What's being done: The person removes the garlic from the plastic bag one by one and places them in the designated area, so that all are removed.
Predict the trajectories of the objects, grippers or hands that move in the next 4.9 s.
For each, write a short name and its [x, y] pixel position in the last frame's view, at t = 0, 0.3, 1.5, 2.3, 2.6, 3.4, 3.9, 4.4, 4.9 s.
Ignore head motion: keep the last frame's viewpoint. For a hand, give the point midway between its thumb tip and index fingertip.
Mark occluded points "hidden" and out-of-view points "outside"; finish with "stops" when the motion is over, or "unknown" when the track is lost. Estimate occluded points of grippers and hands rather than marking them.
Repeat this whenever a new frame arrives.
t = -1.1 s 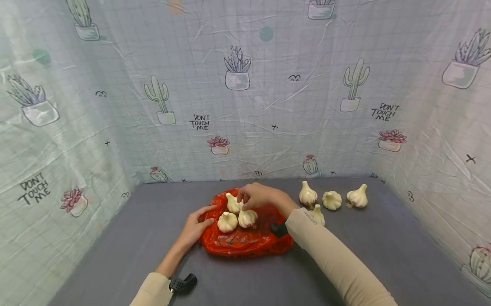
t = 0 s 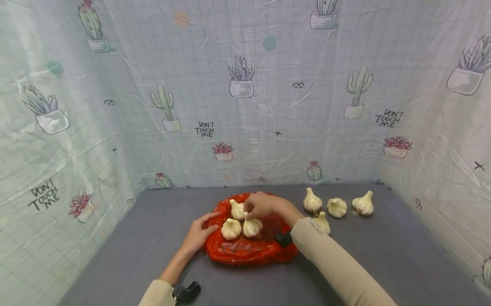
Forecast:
white garlic bulb: [252, 227] [253, 226] [259, 220] [262, 214] [266, 212] [284, 207] [302, 203] [315, 202] [325, 201]
right hand: [245, 219] [245, 219] [253, 212] [259, 206] [263, 204] [283, 199] [303, 195] [317, 193] [329, 193]

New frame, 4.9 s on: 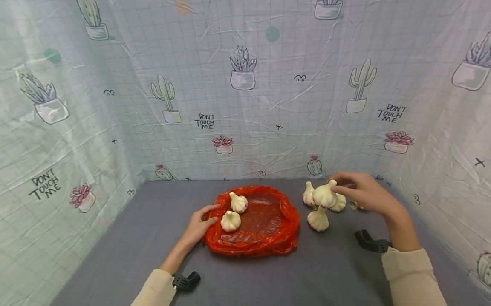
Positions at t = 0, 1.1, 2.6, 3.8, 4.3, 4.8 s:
white garlic bulb: [325, 196] [340, 195] [346, 214] [344, 218] stops
right hand: [329, 188] [345, 186] [347, 205] [346, 210] stops

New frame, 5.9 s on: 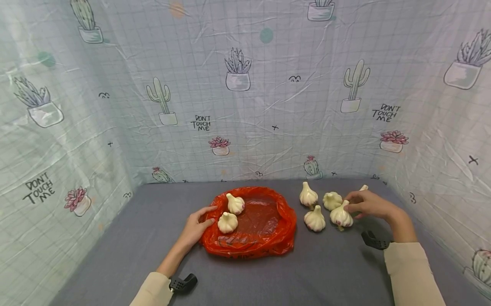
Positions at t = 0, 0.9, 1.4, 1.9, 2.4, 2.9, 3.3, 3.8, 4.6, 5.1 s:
right hand: [344, 207] [344, 210] [343, 211] [343, 209] [343, 205] [343, 198] [342, 196] [338, 193] [331, 192] [319, 189]

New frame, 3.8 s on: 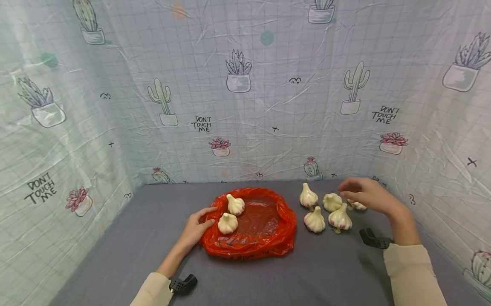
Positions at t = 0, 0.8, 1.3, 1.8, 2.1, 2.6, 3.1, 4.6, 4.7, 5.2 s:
right hand: [338, 193] [331, 193] [319, 190] [298, 196] [285, 198] [261, 199] [239, 201] [220, 217] stops

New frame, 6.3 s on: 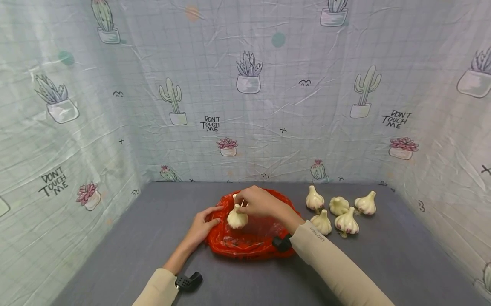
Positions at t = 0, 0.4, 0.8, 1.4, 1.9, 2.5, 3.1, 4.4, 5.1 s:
white garlic bulb: [237, 218] [242, 211] [249, 208] [263, 208] [277, 207] [290, 205] [302, 200] [322, 195] [336, 193]
right hand: [233, 211] [239, 203] [249, 201] [266, 202] [280, 202] [294, 198] [307, 193] [328, 188] [344, 187]

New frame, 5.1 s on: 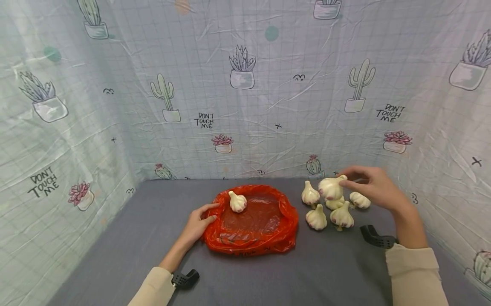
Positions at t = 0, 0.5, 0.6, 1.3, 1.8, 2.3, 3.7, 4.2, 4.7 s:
white garlic bulb: [331, 189] [343, 189] [345, 189] [353, 190] [362, 194] [368, 205] [368, 216] stops
right hand: [339, 182] [351, 181] [353, 182] [360, 183] [369, 185] [372, 197] [374, 207] stops

